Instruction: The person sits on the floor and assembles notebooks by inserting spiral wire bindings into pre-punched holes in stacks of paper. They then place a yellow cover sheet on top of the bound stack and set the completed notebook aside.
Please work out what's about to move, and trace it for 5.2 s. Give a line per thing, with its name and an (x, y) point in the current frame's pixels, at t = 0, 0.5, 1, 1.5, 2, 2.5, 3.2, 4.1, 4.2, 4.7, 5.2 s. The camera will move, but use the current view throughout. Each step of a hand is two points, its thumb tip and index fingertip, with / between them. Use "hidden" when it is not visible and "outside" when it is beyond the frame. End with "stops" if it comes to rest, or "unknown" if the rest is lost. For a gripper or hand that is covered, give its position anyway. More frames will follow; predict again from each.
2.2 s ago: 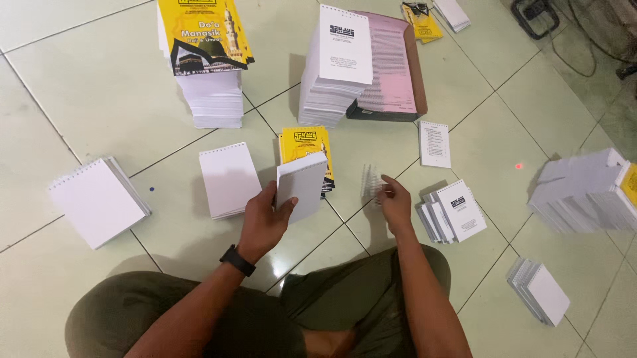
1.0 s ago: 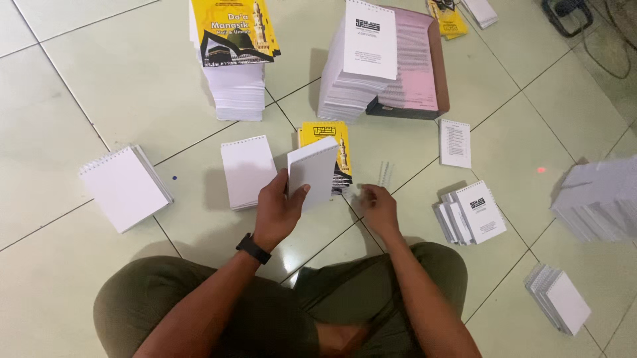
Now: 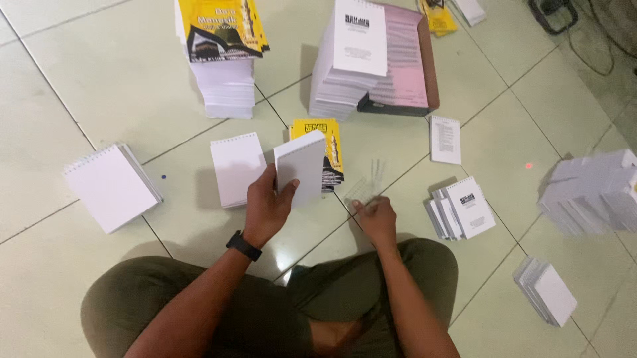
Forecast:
stack of white punched pages: (301, 168) (304, 170) (312, 178) (328, 216) (327, 227) (335, 231) (334, 243) (326, 229) stops
white spiral wire binding: (365, 202) (369, 203) (379, 200) (368, 180) (343, 191) (358, 198) (362, 217) (353, 204) (353, 203) stops
left hand: (295, 181)/(287, 180) (298, 185)/(290, 189) (307, 190)/(299, 186) (326, 219)/(329, 205) (325, 232)/(331, 214) (328, 235)/(335, 204) (325, 244)/(338, 218) (319, 232)/(329, 193) (318, 233)/(326, 194) (317, 234)/(329, 197) (318, 233)/(331, 195)
right hand: (357, 205)/(377, 205) (365, 213)/(380, 203) (380, 208)/(380, 199) (382, 196)/(374, 179) (347, 202)/(348, 188) (354, 211)/(356, 197) (344, 209)/(345, 204) (339, 202)/(339, 198) (340, 204)/(335, 202) (339, 212)/(344, 205) (340, 211)/(345, 215)

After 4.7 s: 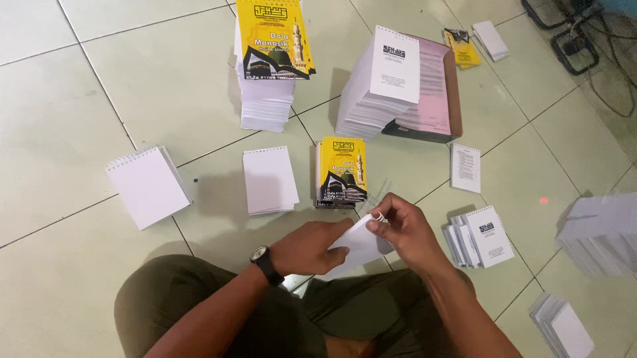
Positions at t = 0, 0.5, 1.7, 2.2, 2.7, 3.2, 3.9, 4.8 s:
stack of white punched pages: (356, 245) (354, 247) (349, 244) (347, 235) (347, 239) (352, 237) (354, 236) (353, 247)
white spiral wire binding: (381, 220) (380, 218) (379, 213) (376, 205) (377, 208) (387, 221) (388, 222) (380, 219)
left hand: (344, 249)/(358, 214) (345, 247)/(361, 212) (343, 242)/(357, 214) (343, 235)/(350, 205) (342, 237)/(351, 209) (342, 242)/(360, 213) (344, 241)/(360, 218) (345, 247)/(360, 216)
right hand: (369, 229)/(374, 223) (370, 228)/(374, 232) (371, 226)/(379, 225) (373, 226)/(386, 227) (371, 229)/(376, 225) (373, 227)/(378, 221) (379, 232)/(393, 227) (377, 231)/(372, 223)

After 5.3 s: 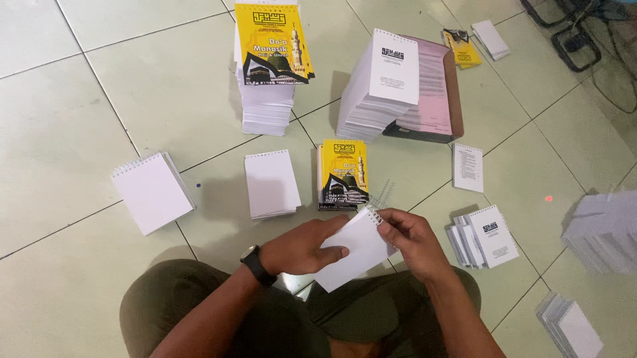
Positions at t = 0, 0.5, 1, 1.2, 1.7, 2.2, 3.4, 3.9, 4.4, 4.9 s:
stack of white punched pages: (354, 249) (358, 223) (343, 215) (349, 222) (359, 227) (359, 229) (352, 227) (354, 231) (354, 226) (350, 232)
white spiral wire binding: (377, 218) (385, 238) (380, 252) (383, 251) (379, 241) (372, 231) (365, 232) (368, 233) (372, 252) (375, 273)
left hand: (345, 251)/(363, 218) (343, 230)/(352, 226) (341, 224)/(344, 225) (338, 231)/(347, 226) (339, 234)/(354, 222) (344, 236)/(357, 225) (350, 238)/(350, 228) (344, 236)/(348, 227) (336, 236)/(348, 228) (344, 246)/(351, 239)
right hand: (379, 228)/(368, 227) (383, 242)/(382, 217) (382, 258)/(390, 249) (386, 254)/(387, 250) (385, 249)/(385, 228) (377, 239)/(378, 222) (360, 235)/(361, 219) (367, 242)/(382, 229) (384, 257)/(380, 236) (381, 263)/(378, 254)

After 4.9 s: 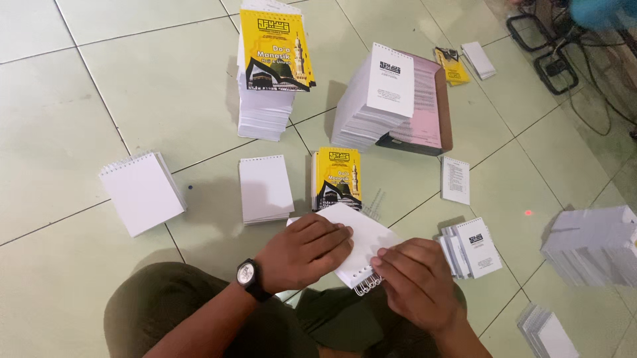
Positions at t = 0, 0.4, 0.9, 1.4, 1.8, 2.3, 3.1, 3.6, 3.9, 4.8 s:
stack of white punched pages: (348, 242) (348, 244) (349, 250) (346, 245) (344, 239) (349, 237) (356, 235) (349, 242) (336, 241) (329, 253)
white spiral wire binding: (372, 282) (373, 286) (376, 295) (374, 287) (365, 281) (361, 276) (373, 238) (373, 221) (366, 212) (362, 224)
left hand: (343, 255)/(350, 248) (341, 257)/(344, 251) (343, 260)/(341, 260) (340, 255)/(337, 254) (335, 249)/(338, 245) (334, 252)/(343, 242) (345, 244)/(345, 238) (340, 240)/(336, 236) (335, 231)/(335, 229) (338, 237)/(335, 239)
right hand: (379, 273)/(376, 264) (386, 278)/(394, 268) (402, 278)/(404, 280) (405, 266)/(407, 265) (379, 269)/(380, 268) (363, 273)/(367, 275) (365, 243)/(362, 228) (369, 241)/(371, 231) (361, 230)/(368, 221) (353, 235)/(356, 230)

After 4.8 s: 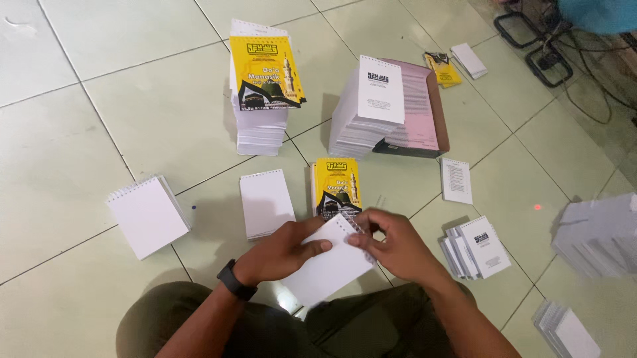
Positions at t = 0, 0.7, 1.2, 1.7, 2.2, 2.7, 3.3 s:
stack of white punched pages: (326, 262) (321, 255) (309, 232) (314, 234) (314, 237) (313, 237) (309, 235)
white spiral wire binding: (358, 230) (346, 206) (316, 183) (322, 190) (323, 191) (323, 190) (316, 187)
left hand: (333, 244)/(331, 247) (316, 226)/(328, 224) (291, 205)/(326, 211) (291, 208)/(326, 206) (289, 210)/(330, 217) (290, 211)/(326, 214) (283, 209)/(329, 208)
right hand: (350, 241)/(353, 236) (352, 222)/(350, 224) (305, 297)/(316, 247) (335, 261)/(325, 251) (337, 256)/(327, 250) (335, 258)/(322, 252) (327, 267)/(313, 255)

